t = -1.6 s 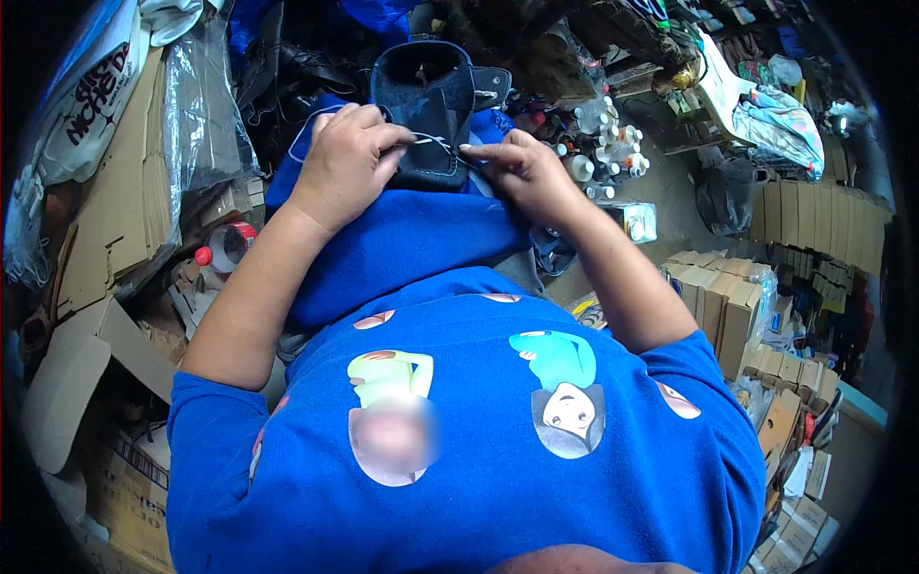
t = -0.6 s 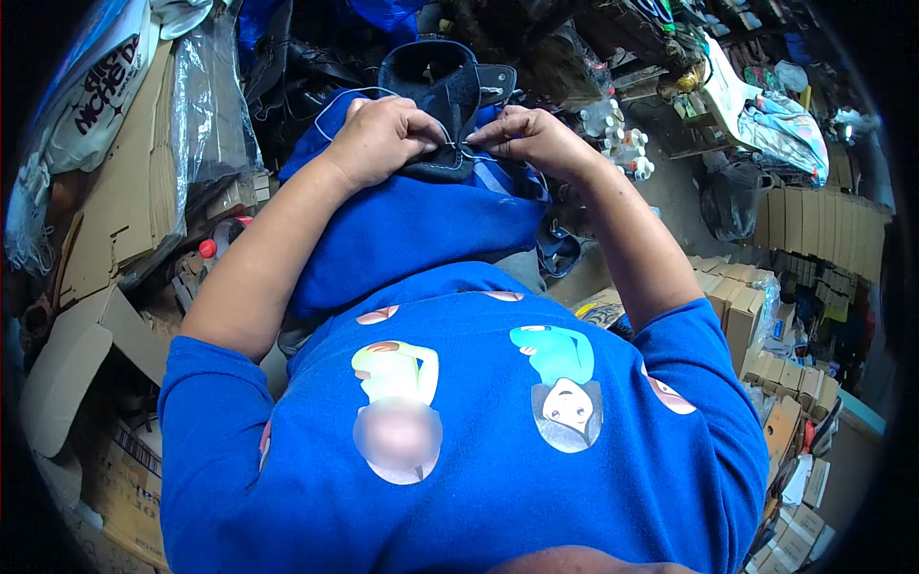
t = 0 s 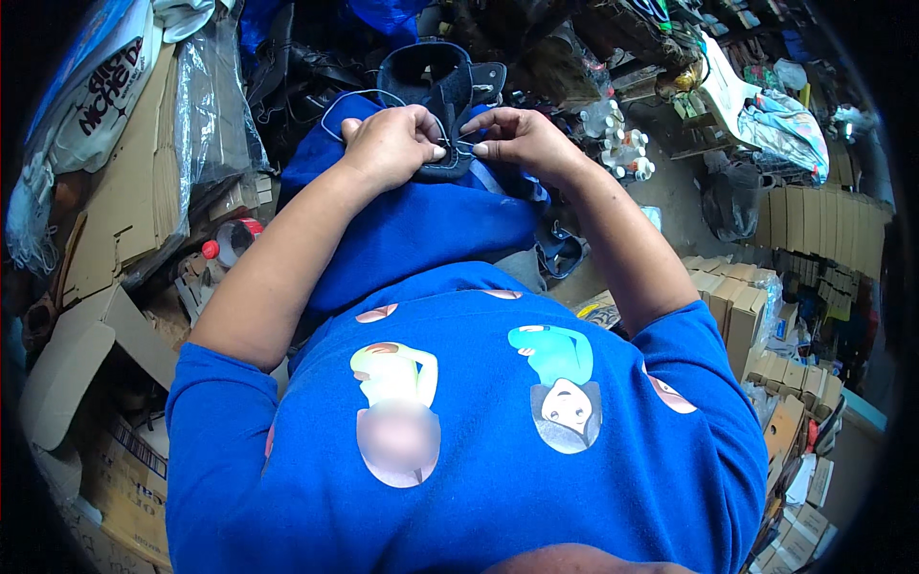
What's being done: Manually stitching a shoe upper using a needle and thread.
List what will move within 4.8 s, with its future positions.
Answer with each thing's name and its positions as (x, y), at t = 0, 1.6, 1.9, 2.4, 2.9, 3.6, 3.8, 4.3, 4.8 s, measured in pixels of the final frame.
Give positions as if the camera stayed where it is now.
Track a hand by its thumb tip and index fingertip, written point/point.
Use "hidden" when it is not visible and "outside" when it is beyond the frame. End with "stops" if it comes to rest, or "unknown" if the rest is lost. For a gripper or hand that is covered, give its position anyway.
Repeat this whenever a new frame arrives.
white thread with needles: (454, 145) (468, 148) (447, 129) (432, 138) (437, 135) (462, 137) (463, 138) (454, 148) (451, 135)
left hand: (434, 155)/(431, 143) (438, 148)/(437, 140) (428, 150)/(429, 143) (297, 135)/(299, 130) (167, 174)/(178, 181) (443, 140)/(443, 123) (446, 142)/(447, 128) (438, 150)/(457, 140) (430, 146)/(452, 135)
right hand: (474, 153)/(466, 136) (522, 107)/(524, 97) (482, 146)/(475, 143) (553, 88)/(545, 93) (668, 122)/(665, 126) (485, 131)/(476, 122) (485, 137)/(475, 129) (483, 157)/(470, 150) (477, 149)/(464, 145)

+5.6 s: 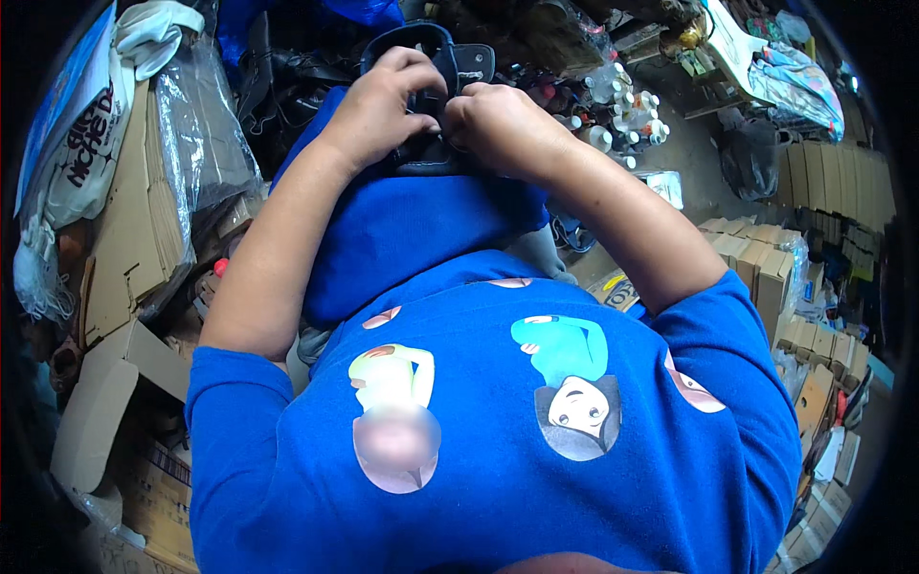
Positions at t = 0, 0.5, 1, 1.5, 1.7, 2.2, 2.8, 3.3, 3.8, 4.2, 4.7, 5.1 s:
black leather shoe upper with buckle: (434, 98) (413, 100) (413, 100) (413, 100) (413, 100) (420, 107) (428, 100) (431, 104) (427, 103) stops
white thread with needles: (448, 130) (448, 135) (447, 137) (451, 136) (466, 132) (460, 151) (472, 141) (466, 138) (462, 136) (461, 135) (467, 135) (460, 138)
left hand: (430, 118)/(438, 91) (373, 110)/(366, 100) (347, 61)/(352, 108) (249, 118)/(263, 93) (406, 123)/(397, 99) (440, 128)/(427, 100) (449, 130)/(451, 117) (456, 123)/(461, 113) (451, 123)/(459, 116) (449, 124)/(460, 118) (455, 121)/(466, 116) (432, 137)/(450, 118)
right hand: (465, 134)/(452, 130) (598, 83)/(568, 83) (536, 154)/(561, 164) (594, 121)/(572, 121) (576, 110)/(569, 103) (471, 148)/(488, 145) (509, 150)/(492, 136) (509, 136)/(485, 126) (503, 134)/(480, 127) (495, 127)/(477, 128) (502, 139)/(482, 131) (480, 141)/(473, 131)

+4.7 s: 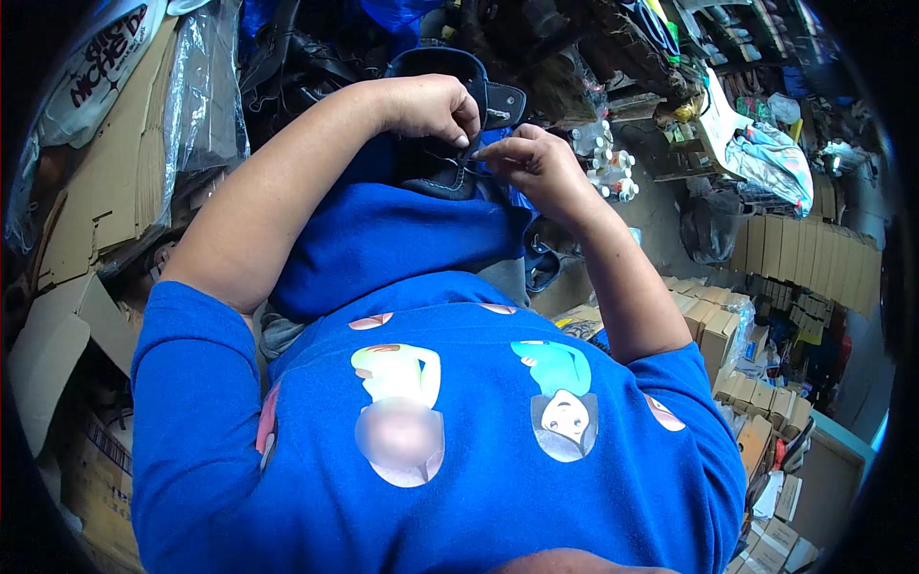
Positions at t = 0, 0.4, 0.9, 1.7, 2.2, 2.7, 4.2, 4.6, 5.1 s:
white thread with needles: (465, 161) (457, 162) (387, 140) (416, 142) (441, 156) (443, 157) (449, 154) (446, 155) (448, 162)
left hand: (457, 145)/(466, 142) (431, 155)/(452, 140) (197, 85)/(215, 51) (365, 164)/(381, 156) (404, 161)/(427, 151) (403, 161)/(427, 156) (417, 152)/(428, 142) (412, 163)/(417, 145) (436, 163)/(432, 155)
right hand: (496, 171)/(480, 159) (476, 168)/(471, 158) (486, 185)/(466, 162) (477, 191)/(461, 169) (485, 166)/(464, 157) (483, 166)/(463, 156) (473, 169)/(457, 149) (468, 169)/(458, 151) (457, 167)/(465, 161)

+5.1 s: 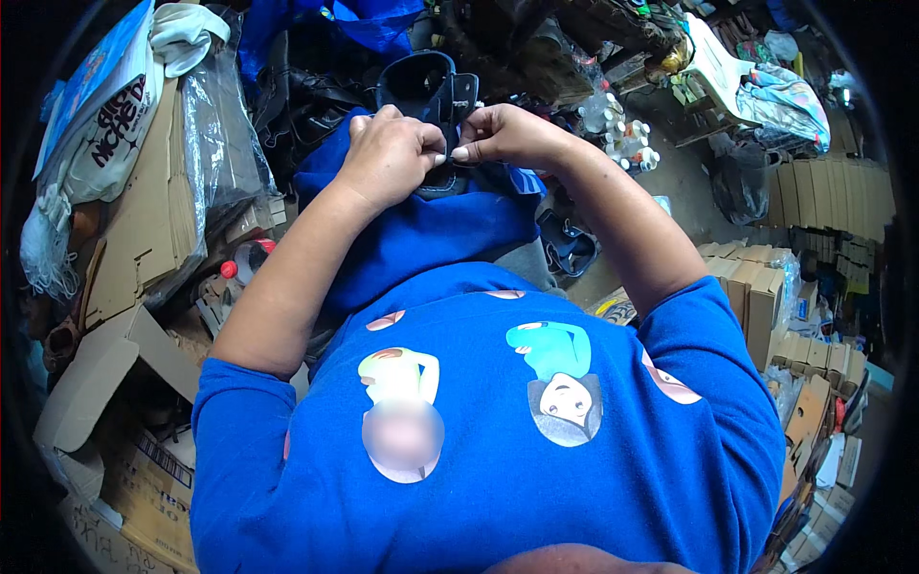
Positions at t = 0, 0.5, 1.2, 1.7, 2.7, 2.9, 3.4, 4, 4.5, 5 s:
white thread with needles: (449, 158) (446, 153) (447, 153) (436, 154) (454, 150) (459, 149) (447, 158) (436, 158) (434, 158) (420, 147)
left hand: (437, 161)/(433, 154) (416, 163)/(416, 156) (434, 157)/(432, 152) (300, 193)/(302, 184) (427, 143)/(430, 104) (449, 138)/(450, 105) (436, 155)/(457, 144) (428, 152)/(444, 139) (435, 123)/(429, 105) (339, 120)/(341, 114)
right hand: (459, 161)/(466, 154) (476, 155)/(478, 152) (487, 146)/(489, 144) (551, 141)/(550, 132) (491, 133)/(479, 123) (490, 140)/(479, 132) (480, 163)/(469, 153) (478, 156)/(462, 153) (476, 155)/(466, 154) (490, 148)/(497, 161)

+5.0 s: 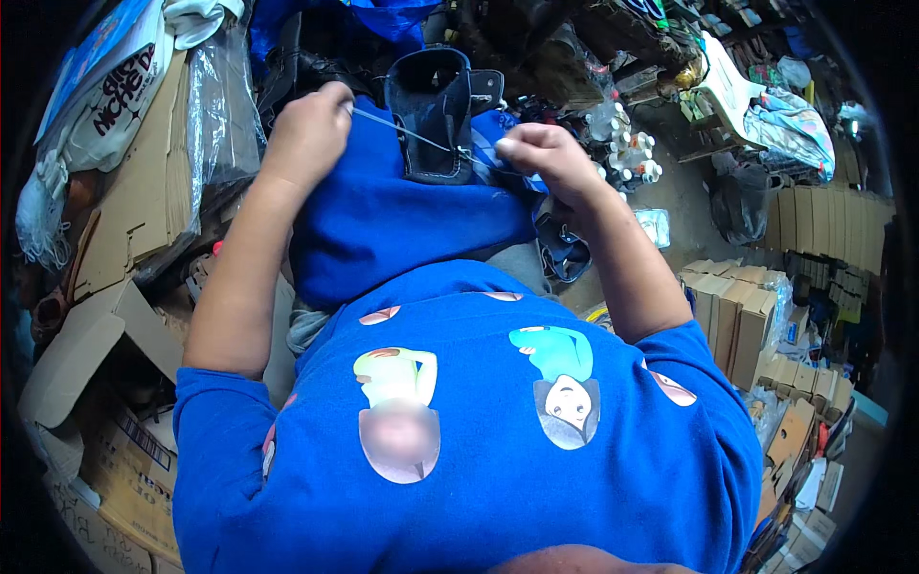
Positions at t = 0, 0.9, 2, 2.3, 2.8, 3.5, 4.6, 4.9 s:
white thread with needles: (428, 141) (440, 147) (482, 180) (349, 118) (473, 162) (472, 153) (442, 149) (442, 150)
left hand: (348, 106)/(351, 100) (324, 73)/(320, 110) (467, 144)/(474, 121) (470, 145)/(473, 126) (456, 142)/(462, 118) (459, 142)/(481, 129) (395, 162)/(408, 155) (401, 168)/(412, 164)
right hand: (498, 147)/(503, 161) (499, 167)/(521, 173) (554, 138)/(549, 127) (468, 175)/(480, 172) (501, 175)/(501, 169) (501, 161)/(490, 151) (493, 181)/(476, 163) (491, 186)/(473, 166)

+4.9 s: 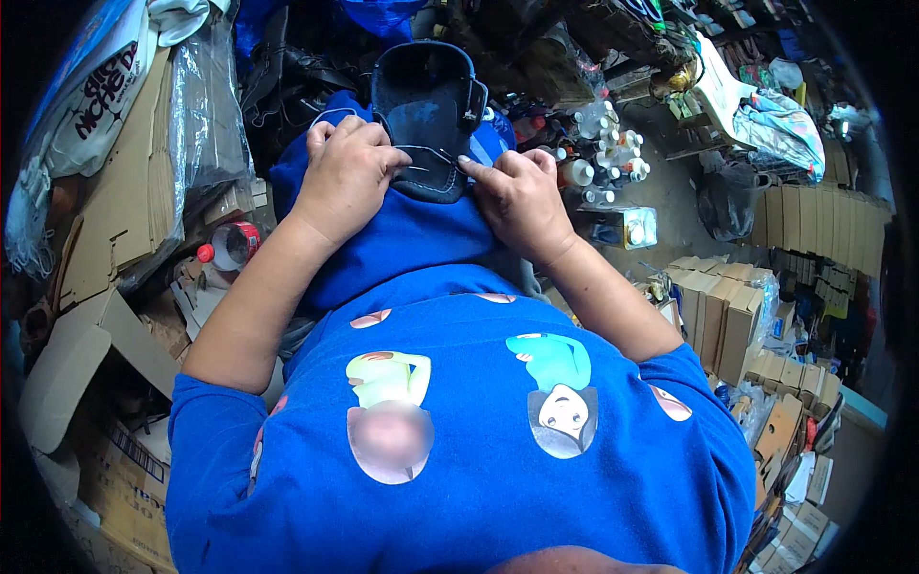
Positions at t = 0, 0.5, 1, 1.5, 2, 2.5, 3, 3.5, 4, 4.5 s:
white thread with needles: (432, 151) (446, 161) (445, 158) (449, 157) (446, 161) (466, 163) (486, 166) (480, 159) (474, 156) (460, 159)
left hand: (390, 169)/(401, 165) (418, 169)/(426, 162) (413, 165)/(425, 155) (414, 167)/(420, 147) (429, 162)/(423, 152) (427, 158)/(432, 149) (462, 167)/(434, 158) (443, 173)/(424, 160) (426, 157)/(430, 154) (425, 156)/(426, 152)
right hand: (482, 188)/(464, 167) (492, 176)/(466, 158) (486, 165)/(465, 156) (475, 170)/(463, 151) (457, 165)/(464, 157) (503, 165)/(509, 163) (509, 150)/(511, 147) (513, 141)/(506, 123) (518, 153)/(510, 139) (492, 157)/(498, 147)

